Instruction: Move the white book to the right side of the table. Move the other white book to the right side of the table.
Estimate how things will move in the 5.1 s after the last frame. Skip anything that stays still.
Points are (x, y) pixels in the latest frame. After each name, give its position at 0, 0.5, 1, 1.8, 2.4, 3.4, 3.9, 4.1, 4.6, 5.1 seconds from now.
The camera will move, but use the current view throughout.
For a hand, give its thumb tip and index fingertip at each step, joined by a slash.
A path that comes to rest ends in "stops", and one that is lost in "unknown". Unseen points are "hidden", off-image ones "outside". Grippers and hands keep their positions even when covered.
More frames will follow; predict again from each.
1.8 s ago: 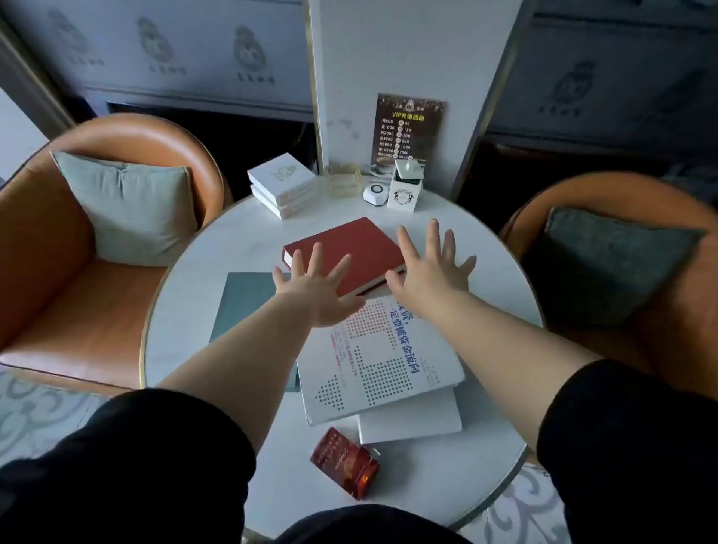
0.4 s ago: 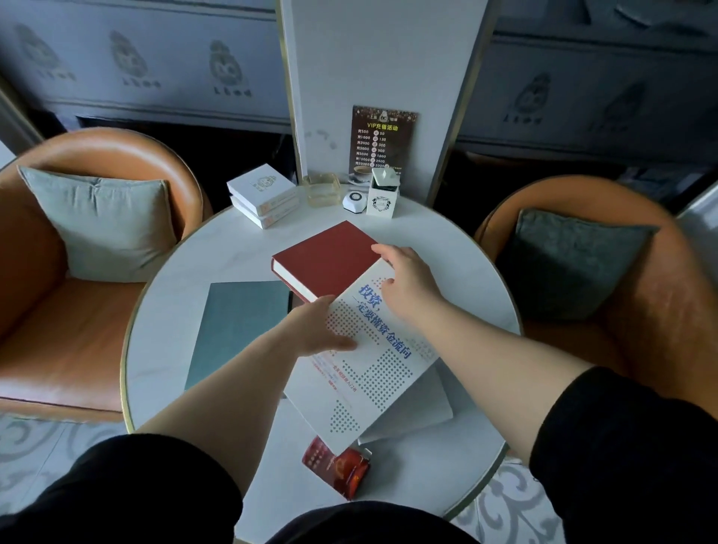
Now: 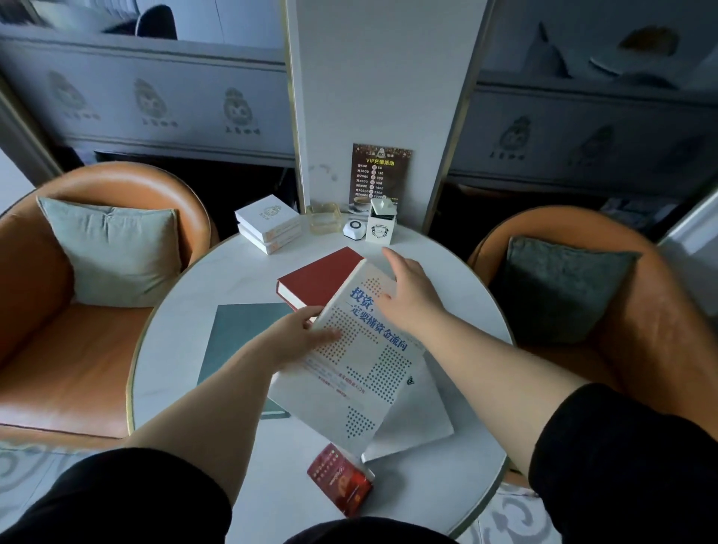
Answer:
white book with blue title and dotted map: (349, 357) (362, 290) (437, 286) (461, 302) (456, 308) (428, 324) stops
white book with black title: (411, 413) (411, 413) (411, 413) (411, 413) (411, 413) (411, 413) (385, 378) (386, 364) (439, 310) (469, 292)
left hand: (344, 330)/(341, 318) (325, 280)/(335, 286) (402, 311)/(410, 297) (447, 317)/(447, 312) (436, 317)/(437, 317) (348, 390)/(338, 373) (353, 390)/(357, 385) (352, 372)/(359, 370) (409, 320)/(409, 317) (441, 287)/(451, 287)
right hand: (383, 291)/(387, 246) (396, 296)/(419, 276) (470, 281)/(469, 284) (494, 299)/(496, 306) (490, 309)/(494, 312) (436, 371)/(433, 354) (428, 390)/(420, 389) (434, 367)/(425, 368) (489, 310)/(475, 301) (513, 306)/(504, 300)

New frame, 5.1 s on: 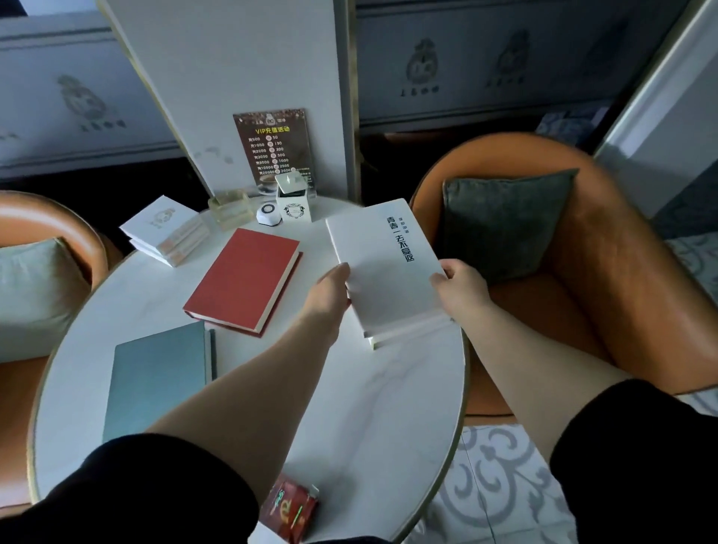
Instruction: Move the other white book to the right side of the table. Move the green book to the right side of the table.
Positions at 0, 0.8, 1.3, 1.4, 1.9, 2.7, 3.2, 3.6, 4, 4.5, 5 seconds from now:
green hardcover book: (158, 381) (158, 381) (158, 381) (158, 381) (158, 381) (133, 392) (266, 285) (421, 246) (403, 237) (393, 256) (391, 264)
left hand: (349, 271)/(365, 267) (358, 278)/(368, 280) (327, 289)/(338, 289) (306, 299)/(319, 298) (114, 392)/(131, 376) (64, 438)/(84, 421) (213, 321)/(229, 303) (393, 271)/(399, 264) (373, 258)/(377, 248) (364, 271)/(359, 266) (353, 280)/(354, 275)
right hand: (436, 272)/(429, 265) (439, 282)/(439, 272) (404, 277)/(402, 279) (379, 280)/(377, 291) (238, 367)/(242, 373) (160, 391)/(167, 395) (301, 293)/(305, 294) (464, 255)/(465, 251) (441, 238)/(442, 233) (427, 252)/(430, 247) (421, 258)/(427, 244)

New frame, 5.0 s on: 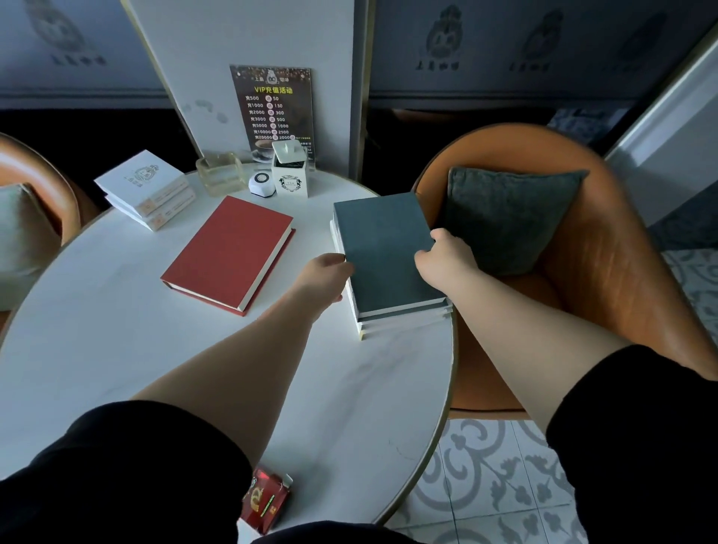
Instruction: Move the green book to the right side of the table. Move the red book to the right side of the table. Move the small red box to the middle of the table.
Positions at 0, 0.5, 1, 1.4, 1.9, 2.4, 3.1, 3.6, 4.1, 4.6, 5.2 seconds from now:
red hardcover book: (229, 254) (229, 254) (229, 254) (228, 251) (228, 230) (367, 204) (393, 238) (402, 234) stops
small red box: (265, 499) (265, 499) (265, 499) (265, 499) (265, 499) (265, 499) (265, 499) (265, 499) (265, 499) (248, 439) (226, 252)
left hand: (349, 267)/(349, 261) (245, 312)/(258, 318) (130, 298)/(146, 296) (156, 286)/(168, 280) (150, 285)/(155, 270) (300, 324)/(316, 283) (372, 337)/(390, 310) (353, 339)/(366, 337) (237, 498)/(264, 437) (209, 471)/(233, 438) (207, 274)/(207, 248)
right hand: (422, 251)/(430, 237) (314, 285)/(310, 293) (257, 317)/(255, 315) (238, 301)/(236, 285) (251, 272)/(237, 257) (415, 274)/(406, 234) (452, 286)/(444, 253) (457, 279)/(455, 253) (317, 471)/(314, 438) (249, 460)/(246, 419) (222, 262)/(227, 237)

